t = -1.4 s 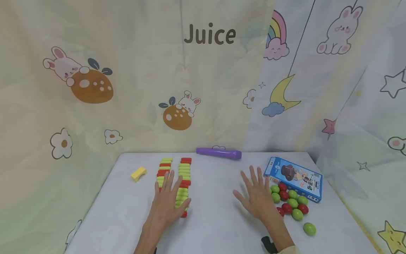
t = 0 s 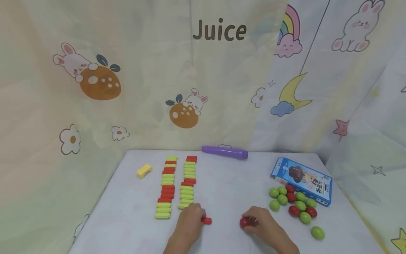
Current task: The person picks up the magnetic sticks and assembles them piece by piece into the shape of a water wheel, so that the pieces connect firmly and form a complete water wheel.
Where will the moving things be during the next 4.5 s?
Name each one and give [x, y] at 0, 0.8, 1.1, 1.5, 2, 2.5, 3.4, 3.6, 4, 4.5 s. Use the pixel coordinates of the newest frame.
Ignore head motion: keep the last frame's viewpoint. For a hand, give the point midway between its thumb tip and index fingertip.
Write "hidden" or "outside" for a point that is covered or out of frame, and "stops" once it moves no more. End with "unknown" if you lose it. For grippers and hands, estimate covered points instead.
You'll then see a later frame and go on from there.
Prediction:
red magnetic ball: [244, 222] [233, 206] [233, 207] [231, 207] [231, 207] [231, 208] [228, 206] [227, 207] [226, 209] [224, 211]
red magnetic stick: [206, 221] [222, 203] [222, 203] [222, 200] [223, 200] [225, 198] [228, 196] [228, 197] [229, 199] [233, 206]
lime green magnetic stick: [185, 206] [187, 208] [188, 209] [205, 212] [221, 209] [219, 207] [219, 200] [219, 200] [219, 200] [224, 200]
lime green magnetic stick: [187, 202] [187, 202] [187, 202] [187, 202] [187, 202] [189, 202] [214, 210] [219, 210] [215, 210] [214, 206]
left hand: [204, 222] [199, 208] [187, 212] [204, 214] [221, 211] [189, 203] [213, 213] [216, 213] [201, 205] [187, 208]
right hand: [244, 225] [232, 209] [232, 209] [231, 209] [230, 209] [232, 209] [229, 211] [229, 212] [233, 204] [235, 211]

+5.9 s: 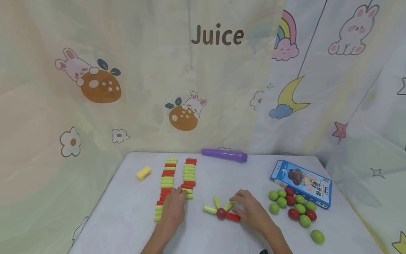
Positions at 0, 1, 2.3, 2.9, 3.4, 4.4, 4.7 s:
red magnetic stick: [233, 217] [229, 223] [222, 222] [217, 222] [215, 221] [216, 224] [215, 224]
lime green magnetic stick: [228, 206] [230, 211] [230, 214] [226, 216] [226, 219] stops
lime green magnetic stick: [217, 202] [221, 202] [228, 204] [229, 206] [229, 207] stops
lime green magnetic stick: [210, 210] [211, 206] [217, 199] [220, 198] stops
lime green magnetic stick: [188, 196] [209, 215] [209, 204] [210, 202] [211, 201] stops
lime green magnetic stick: [188, 190] [188, 190] [204, 212] [209, 211] [209, 210] hidden hidden
green magnetic ball: [274, 208] [274, 208] [274, 208] [274, 208] [274, 207] [244, 207] [241, 207]
left hand: [186, 203] [208, 217] [203, 215] [206, 215] [208, 214] [222, 217] [222, 217]
right hand: [232, 209] [233, 216] [230, 220] [230, 220] [274, 209] [246, 209] [243, 210]

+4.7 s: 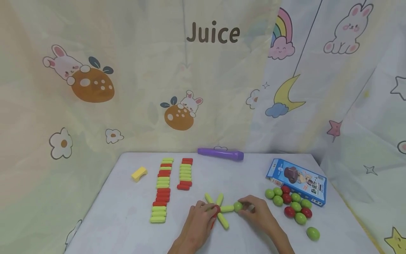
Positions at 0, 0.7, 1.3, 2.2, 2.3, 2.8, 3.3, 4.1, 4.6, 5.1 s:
red magnetic stick: [213, 224] [211, 221] hidden hidden hidden [206, 215] [206, 213] hidden hidden hidden
lime green magnetic stick: [223, 221] [222, 221] [223, 221] [216, 225] [216, 225] [214, 224] [213, 224] hidden hidden hidden
lime green magnetic stick: [227, 209] [226, 209] [227, 209] [227, 217] [226, 217] [226, 218] [225, 219] [224, 219] [220, 222] [217, 222]
lime green magnetic stick: [219, 200] [220, 200] [221, 200] [225, 204] [225, 204] [226, 206] [227, 207] [227, 208] [227, 213] [226, 216]
lime green magnetic stick: [209, 199] [210, 200] [209, 198] [215, 199] [216, 199] [217, 198] [219, 199] [220, 198] [224, 202] [226, 204]
lime green magnetic stick: hidden [204, 209] hidden hidden hidden [207, 202] [208, 201] [207, 196] [213, 194] [216, 196]
green magnetic ball: [238, 207] [238, 208] [238, 209] [238, 223] [238, 224] [237, 226] [236, 228] [233, 230] [224, 236] [218, 236]
green magnetic ball: [278, 201] [278, 201] [275, 202] [270, 204] [262, 206] [240, 204] [238, 204] [238, 208] [239, 217] [237, 224]
green magnetic ball: [270, 194] [270, 194] [270, 194] [270, 194] [270, 194] [270, 194] [270, 194] [263, 197] [241, 197] [236, 200]
left hand: [220, 217] [187, 195] [221, 215] [219, 216] [217, 215] [206, 221] [206, 218] [219, 214] stops
right hand: [240, 209] [228, 207] [256, 199] [270, 206] [262, 207] [240, 206] [239, 206] [260, 197] [242, 195] [236, 198]

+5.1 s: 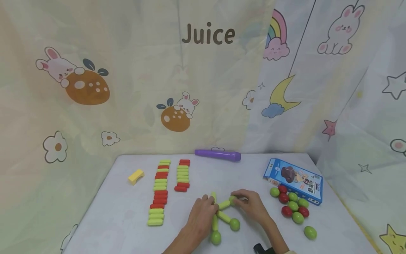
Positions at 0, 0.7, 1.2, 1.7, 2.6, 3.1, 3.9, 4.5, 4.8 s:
red magnetic stick: hidden [201, 200] [207, 197] [212, 197] [214, 197] [215, 197] [220, 200] [226, 207] [227, 208]
lime green magnetic stick: hidden hidden hidden [197, 202] [201, 199] [203, 197] [209, 196] [217, 200] [218, 201]
lime green magnetic stick: [224, 217] [224, 217] [220, 221] [215, 223] [212, 221] hidden hidden hidden hidden
lime green magnetic stick: [224, 205] [224, 206] [225, 211] [224, 217] [223, 217] [221, 217] [216, 221] [216, 227] [216, 227]
lime green magnetic stick: [213, 197] [215, 197] [220, 201] [223, 204] [224, 205] [224, 206] [225, 212] [226, 221] [227, 222]
green magnetic ball: [216, 238] hidden hidden hidden hidden [189, 215] [190, 203] [197, 201] [198, 200]
green magnetic ball: [235, 224] [234, 226] [225, 234] [216, 237] [210, 235] hidden hidden hidden hidden
green magnetic ball: [233, 200] [235, 203] [237, 213] [235, 223] [232, 227] [230, 228] [219, 235] [215, 242] [214, 242]
green magnetic ball: [275, 192] [273, 192] [261, 197] [238, 201] [234, 202] [234, 204] [236, 216] [238, 230] [238, 231]
red magnetic ball: [287, 212] [287, 212] [287, 212] [287, 212] [287, 212] [287, 212] [274, 208] [239, 204] [238, 204]
right hand: [234, 199] [273, 194] [261, 198] [238, 201] [235, 201] [248, 197] [269, 210] [239, 206] [237, 205]

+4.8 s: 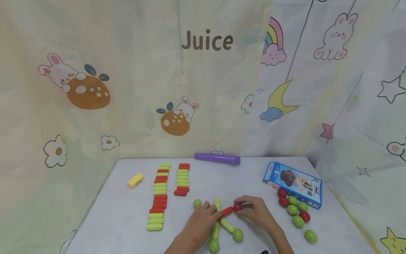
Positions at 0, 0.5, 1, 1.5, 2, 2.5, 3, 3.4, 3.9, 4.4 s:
lime green magnetic stick: [218, 205] [220, 205] [223, 206] [223, 205] [224, 206] [224, 206] [225, 205] [226, 203] [226, 202] [227, 201]
lime green magnetic stick: [216, 231] [215, 231] [214, 228] [213, 226] [213, 224] [213, 222] [211, 222] [210, 223] [213, 219] [212, 217]
green magnetic ball: [197, 204] [200, 203] [204, 198] [204, 198] [206, 196] [206, 197] [208, 195] [208, 194] [210, 192] [212, 190]
green magnetic ball: hidden hidden hidden hidden hidden [195, 212] [196, 209] [196, 209] [199, 205] [200, 203]
green magnetic ball: [214, 246] [212, 246] [208, 242] hidden hidden hidden hidden [203, 231] [206, 227] [203, 224]
green magnetic ball: [238, 235] [238, 238] [234, 241] [234, 241] [231, 242] [232, 242] [229, 242] [229, 242] [230, 238] [230, 235]
red magnetic ball: [238, 207] [238, 209] [241, 213] [241, 213] [242, 215] [242, 215] [242, 216] hidden hidden hidden
green magnetic ball: [298, 222] [298, 222] [298, 222] [291, 218] [252, 206] [233, 197] [231, 197] [229, 195] [231, 194] [234, 194]
left hand: [222, 223] [222, 224] [219, 221] [220, 223] [216, 224] [213, 227] [211, 227] [210, 234] [214, 226] [185, 196]
right hand: [237, 209] [237, 210] [258, 206] [289, 223] [252, 203] [233, 195] [232, 198] [225, 216] [224, 214] [223, 212]

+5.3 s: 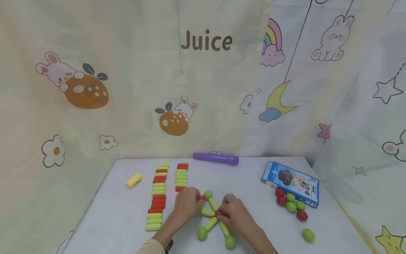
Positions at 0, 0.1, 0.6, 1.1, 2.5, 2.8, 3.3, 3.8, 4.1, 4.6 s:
red magnetic stick: [225, 215] [225, 216] [225, 217] [224, 216] hidden hidden [225, 226] stops
lime green magnetic stick: [213, 204] [213, 205] [213, 205] [212, 205] [221, 200] [221, 200] hidden hidden hidden hidden
lime green magnetic stick: [208, 212] [208, 214] [208, 216] [207, 215] [211, 206] [211, 206] [219, 202] stops
lime green magnetic stick: [211, 224] [211, 225] [211, 226] [210, 225] [210, 217] [212, 217] [211, 209] stops
lime green magnetic stick: [225, 229] [225, 230] [225, 231] [224, 230] [219, 226] [219, 226] [212, 220] stops
green magnetic ball: [208, 195] [208, 196] [208, 196] [208, 196] [220, 191] [221, 191] hidden hidden hidden hidden
green magnetic ball: hidden hidden hidden [195, 214] [202, 199] [202, 199] [217, 192] stops
green magnetic ball: [202, 234] [202, 236] [202, 236] [201, 235] [200, 223] [200, 225] [200, 205] [200, 205] [200, 202] [201, 201]
green magnetic ball: [230, 242] [231, 244] [231, 244] [230, 243] [218, 239] [218, 240] [202, 227] stops
red magnetic stick: [202, 199] [203, 199] [203, 202] [202, 204] [211, 195] [211, 195] [225, 195] stops
red magnetic stick: [180, 188] [180, 188] [180, 188] [184, 189] [200, 206] [200, 210] [208, 199] stops
lime green magnetic stick: [181, 184] [181, 184] [181, 184] [181, 184] [181, 184] [181, 184] [181, 184] [184, 193] [193, 202] [200, 211]
left hand: [203, 202] [204, 202] [204, 205] [184, 194] [201, 212] [205, 215] [196, 199] [186, 196] [195, 206] [201, 211]

